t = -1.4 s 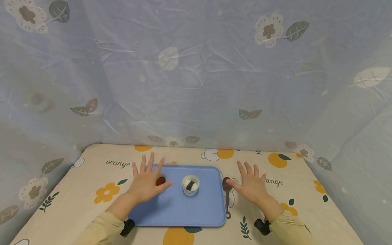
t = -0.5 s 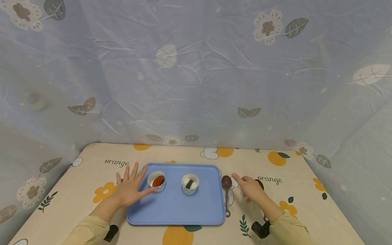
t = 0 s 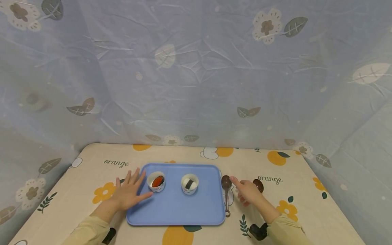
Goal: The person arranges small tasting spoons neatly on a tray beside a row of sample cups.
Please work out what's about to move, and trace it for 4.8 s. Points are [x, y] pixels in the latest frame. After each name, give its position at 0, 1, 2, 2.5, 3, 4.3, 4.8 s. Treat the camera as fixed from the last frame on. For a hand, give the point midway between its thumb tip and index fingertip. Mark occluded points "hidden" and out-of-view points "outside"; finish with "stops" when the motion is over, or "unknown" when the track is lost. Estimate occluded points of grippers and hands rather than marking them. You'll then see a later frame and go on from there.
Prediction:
brown plastic spoon: [227, 194] [227, 194] [228, 193] [227, 189] [225, 186] [202, 179] [193, 181]
right hand: [226, 180] [219, 192] [221, 191] [219, 187] [216, 184] [194, 177] [185, 179]

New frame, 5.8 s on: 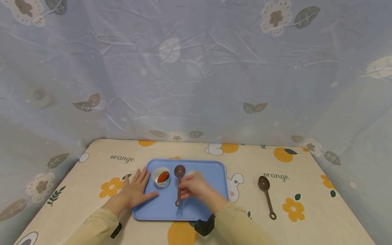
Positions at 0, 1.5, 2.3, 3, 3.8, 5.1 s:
brown plastic spoon: [179, 184] [175, 192] stops
right hand: [173, 183] [169, 189] [171, 176] [184, 173] [208, 173] [253, 177]

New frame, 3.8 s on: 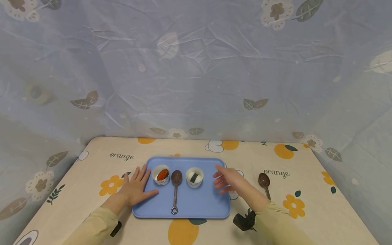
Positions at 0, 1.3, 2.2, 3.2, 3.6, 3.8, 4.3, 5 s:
right hand: [208, 170] [253, 174] [263, 183] [258, 189] [257, 189] [256, 189] [255, 187] [254, 185]

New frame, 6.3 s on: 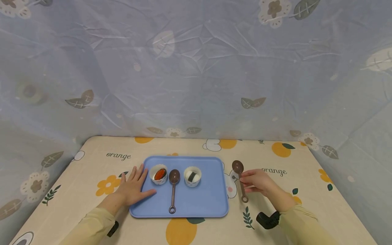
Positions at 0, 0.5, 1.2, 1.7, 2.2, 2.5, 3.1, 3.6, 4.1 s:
brown plastic spoon: [241, 180] [232, 179] [223, 180] [219, 181] [213, 184] [211, 186] [210, 188] stops
right hand: [233, 176] [224, 176] [215, 176] [212, 177] [207, 181] [204, 182] [203, 183] [202, 184] [206, 182]

